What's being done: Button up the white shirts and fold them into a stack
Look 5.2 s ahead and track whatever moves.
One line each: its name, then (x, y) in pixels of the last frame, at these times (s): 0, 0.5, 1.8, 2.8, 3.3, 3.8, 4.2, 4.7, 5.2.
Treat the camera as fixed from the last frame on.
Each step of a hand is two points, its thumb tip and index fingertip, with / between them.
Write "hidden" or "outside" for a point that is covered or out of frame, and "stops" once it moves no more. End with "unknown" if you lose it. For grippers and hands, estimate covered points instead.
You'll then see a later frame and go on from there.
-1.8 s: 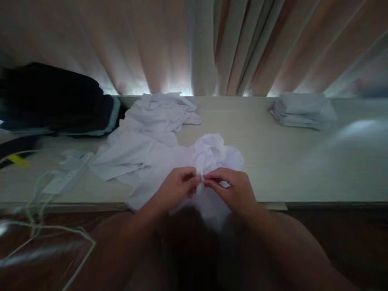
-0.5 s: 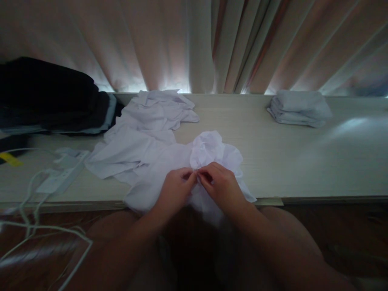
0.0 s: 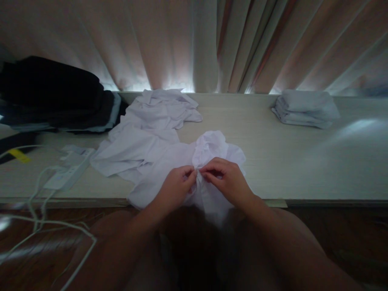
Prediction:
white long-sleeved button-up shirt: (201, 171) (200, 172) (204, 174) (204, 176) (203, 177) (205, 179) (205, 180) (206, 183) (207, 205)
left hand: (198, 172)/(195, 185) (196, 175)/(194, 189) (202, 180)/(202, 188) (207, 180)/(201, 190) (205, 182)/(199, 190) (210, 182)/(202, 187) (207, 208)/(196, 209) (181, 169)/(178, 150) (184, 190)/(186, 186)
right hand: (203, 174)/(200, 173) (201, 177)/(198, 178) (209, 178)/(206, 178) (211, 187)/(209, 184) (211, 187)/(209, 183) (211, 183)/(211, 178) (214, 185)/(217, 183) (243, 174)/(238, 167) (228, 178)/(223, 169)

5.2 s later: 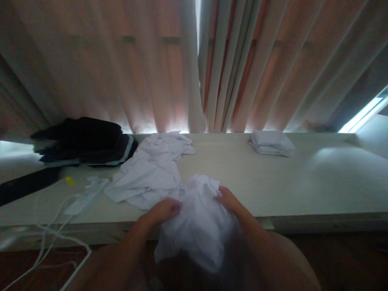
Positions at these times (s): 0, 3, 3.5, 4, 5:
white long-sleeved button-up shirt: (199, 222) outside outside outside outside
left hand: (181, 210)/(182, 207) outside outside outside unknown
right hand: (215, 198)/(211, 192) outside outside outside (238, 236)/(231, 239)

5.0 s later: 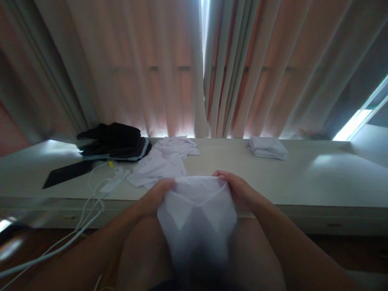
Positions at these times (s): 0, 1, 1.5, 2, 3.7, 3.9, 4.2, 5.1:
white long-sleeved button-up shirt: (197, 222) (203, 214) (197, 195) (208, 178) (213, 189) (215, 180) (212, 172) (208, 182)
right hand: (219, 178)/(217, 183) (232, 215)/(224, 209) (241, 197)/(238, 201) (277, 158)/(277, 162) unknown

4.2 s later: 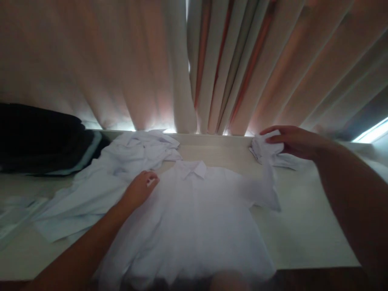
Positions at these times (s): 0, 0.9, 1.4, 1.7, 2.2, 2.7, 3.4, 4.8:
white long-sleeved button-up shirt: (194, 220) (186, 233) (182, 251) (162, 273) outside (154, 290) outside hidden
left hand: (153, 185)/(150, 190) (72, 289)/(79, 280) (18, 273)/(27, 270) outside outside outside unknown
right hand: (268, 141)/(260, 136) (180, 204)/(181, 203) (146, 252)/(147, 231) outside outside unknown

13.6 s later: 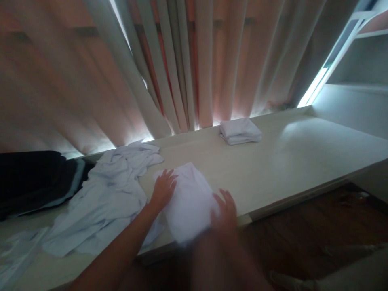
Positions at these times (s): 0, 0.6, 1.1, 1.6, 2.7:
left hand: (177, 180)/(180, 176) (175, 184)/(177, 175) (182, 213)/(185, 197) (174, 235)/(179, 215) (163, 208)/(166, 215)
right hand: (214, 209)/(215, 194) (193, 194)/(190, 180) (196, 192)/(190, 183) (210, 208)/(201, 197) (204, 197)/(200, 195)

